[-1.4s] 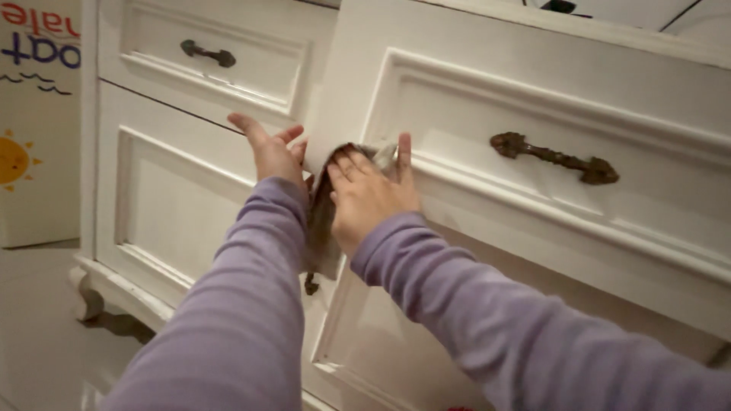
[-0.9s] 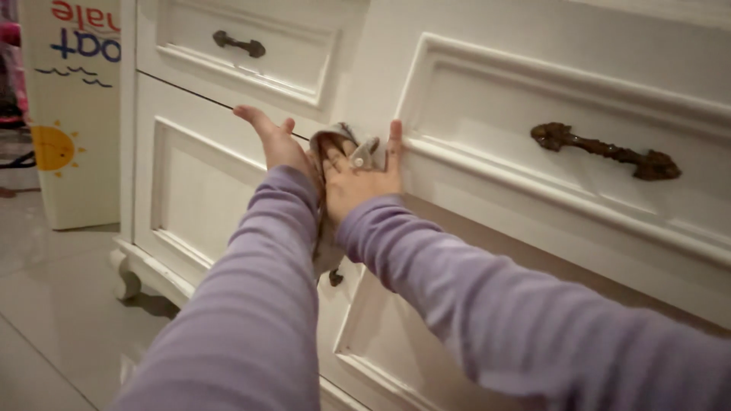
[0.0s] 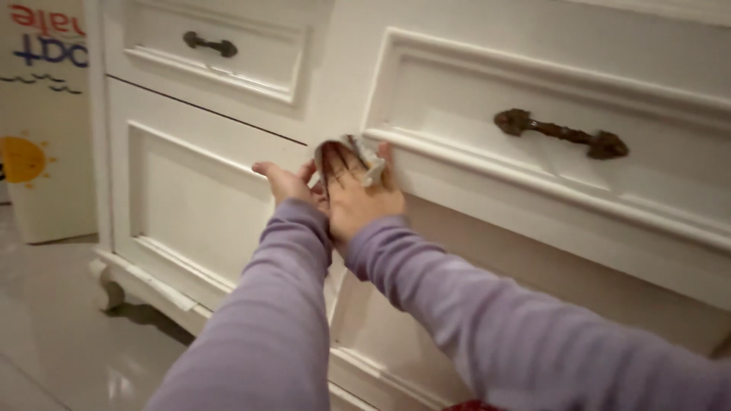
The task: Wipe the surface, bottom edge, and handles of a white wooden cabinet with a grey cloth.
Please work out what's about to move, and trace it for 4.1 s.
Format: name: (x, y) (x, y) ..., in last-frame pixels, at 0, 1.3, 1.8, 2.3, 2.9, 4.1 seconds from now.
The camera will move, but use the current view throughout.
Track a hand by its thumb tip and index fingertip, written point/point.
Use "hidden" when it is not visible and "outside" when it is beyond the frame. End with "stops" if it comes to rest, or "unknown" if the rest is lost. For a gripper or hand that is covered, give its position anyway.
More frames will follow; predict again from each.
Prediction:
grey cloth: (343, 154) (487, 209) (566, 293) (440, 179) (613, 311) (705, 328)
left hand: (258, 164)/(320, 158) (386, 185)/(411, 190) (391, 197)/(436, 204) (360, 201)/(418, 188) (438, 214)/(488, 215) (499, 217)/(507, 227)
right hand: (328, 192)/(325, 149) (464, 255)/(464, 211) (577, 282)/(578, 241) (415, 212)/(415, 185) (625, 304)/(598, 269) outside/(718, 302)

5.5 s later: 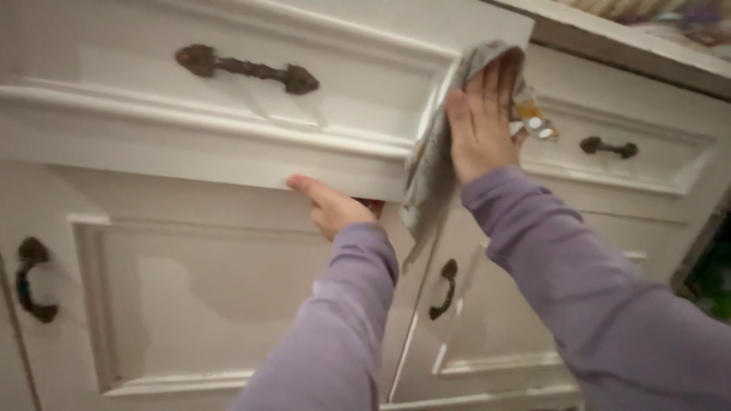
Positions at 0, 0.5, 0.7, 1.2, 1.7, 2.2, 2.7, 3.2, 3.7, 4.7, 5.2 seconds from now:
grey cloth: (440, 143) (437, 115) (438, 142) (443, 186) (436, 120) (404, 118) (387, 105) (379, 92) (147, 41) (259, 59) (111, 19)
left hand: (286, 177)/(327, 181) (288, 181)/(322, 174) (295, 180)/(328, 173) (291, 169)/(334, 163) (287, 174)/(332, 170) (284, 170)/(336, 171) (285, 166)/(330, 187) (155, 140)/(200, 141) (126, 152)/(192, 162) (97, 146)/(166, 137) (102, 149)/(183, 139)
right hand: (452, 92)/(483, 54) (480, 59)/(508, 43) (477, 105)/(501, 89) (469, 142)/(492, 120) (461, 42)/(468, 10) (428, 24)/(433, 1) (400, 46)/(406, 13) (382, 27)/outside outside outside outside

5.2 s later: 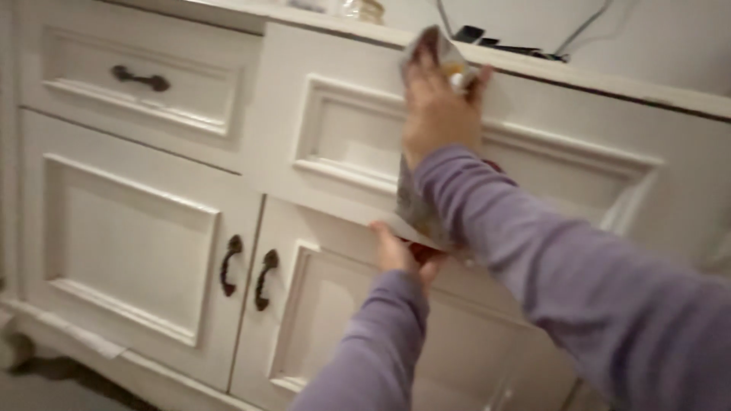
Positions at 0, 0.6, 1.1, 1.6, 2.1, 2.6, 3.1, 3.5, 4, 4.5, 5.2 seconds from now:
grey cloth: (409, 154) (397, 179) (467, 157) (464, 195) (493, 224) (479, 208) (438, 180) (507, 124) (420, 198) (365, 161) (533, 236)
left hand: (372, 223)/(411, 221) (379, 219)/(414, 218) (372, 222)/(407, 225) (370, 223)/(410, 223) (371, 221)/(410, 223) (374, 222)/(411, 224) (366, 219)/(400, 212) (373, 220)/(407, 220) (371, 220)/(411, 221) (397, 215)/(415, 210) (365, 217)/(400, 216)
right hand: (423, 99)/(413, 58) (419, 124)/(389, 86) (483, 127)/(457, 91) (490, 148)/(460, 110) (525, 177)/(503, 136) (501, 136)/(479, 106) (470, 111)/(445, 88) (515, 145)/(505, 120) (408, 102)/(394, 94) (368, 87)/(352, 77) (563, 163)/(563, 154)

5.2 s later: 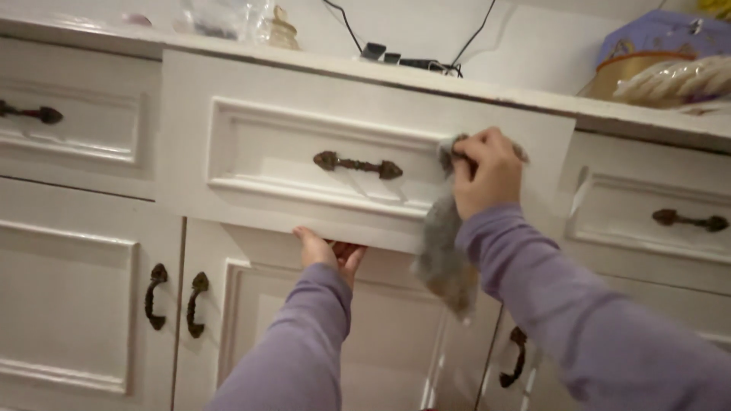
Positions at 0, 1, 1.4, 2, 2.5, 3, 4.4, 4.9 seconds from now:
grey cloth: (443, 228) (470, 276) (379, 268) (479, 215) (391, 305) (290, 183) (319, 280) (340, 268)
left hand: (294, 229)/(330, 223) (302, 228)/(338, 221) (298, 229)/(332, 223) (299, 227)/(331, 222) (237, 226)/(272, 220) (256, 232)/(293, 222) (267, 220)/(303, 217) (268, 223)/(299, 217)
right hand: (459, 161)/(458, 154) (464, 204)/(454, 201) (386, 198)/(376, 190) (486, 219)/(470, 210) (397, 213)/(385, 201) (297, 197)/(289, 183) (303, 186)/(286, 181) (350, 200)/(349, 194)

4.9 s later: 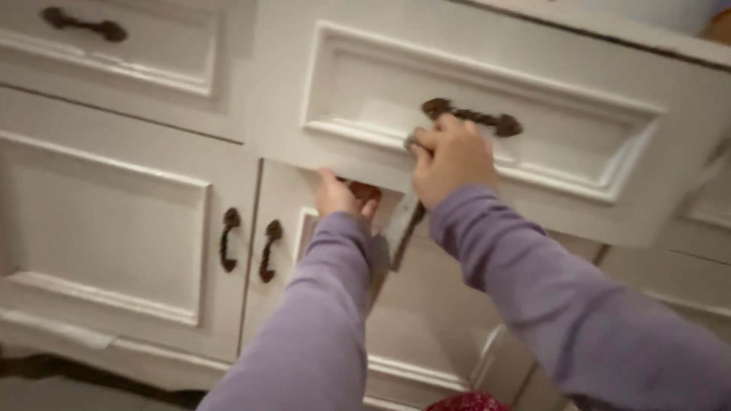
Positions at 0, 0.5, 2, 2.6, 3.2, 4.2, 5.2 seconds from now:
grey cloth: (400, 223) (567, 285) (530, 294) (493, 274) (493, 254) (561, 307) (466, 230)
left hand: (318, 168)/(348, 164) (326, 166)/(349, 169) (413, 182)/(437, 183) (407, 185)/(432, 182) (407, 183)/(430, 180) (404, 182)/(431, 180) (396, 176)/(418, 176)
right hand: (418, 148)/(416, 142) (593, 191)/(596, 184) (579, 233)/(569, 221) (534, 229)/(521, 217) (529, 218)/(520, 207) (603, 235)/(605, 230) (490, 166)/(497, 138)

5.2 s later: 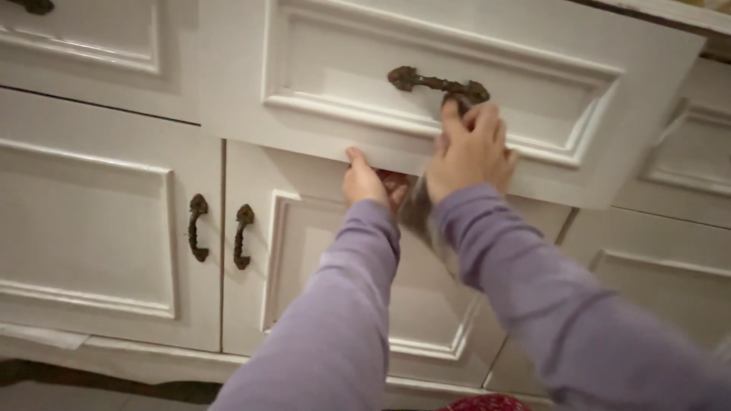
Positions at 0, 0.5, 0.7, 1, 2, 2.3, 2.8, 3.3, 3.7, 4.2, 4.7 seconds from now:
grey cloth: (420, 205) (427, 232) (431, 222) (411, 217) (392, 157) (408, 161) (341, 178) (318, 159) (338, 137) (307, 160) (325, 188)
left hand: (349, 152)/(374, 152) (343, 149)/(370, 145) (349, 148)/(375, 150) (343, 149)/(371, 149) (287, 133)/(315, 136) (276, 132)/(309, 137) (284, 137)/(330, 136) (289, 137)/(317, 140) (273, 134)/(312, 136) (275, 138)/(305, 138) (272, 137)/(316, 145)
right hand: (441, 138)/(448, 108) (442, 151)/(427, 123) (456, 138)/(448, 106) (435, 140)/(410, 120) (412, 68)/(401, 54) (433, 69)/(422, 64) (313, 57)/(292, 45) (306, 20)/outside (350, 27)/outside (227, 25)/(206, 6) (337, 145)/(309, 129)

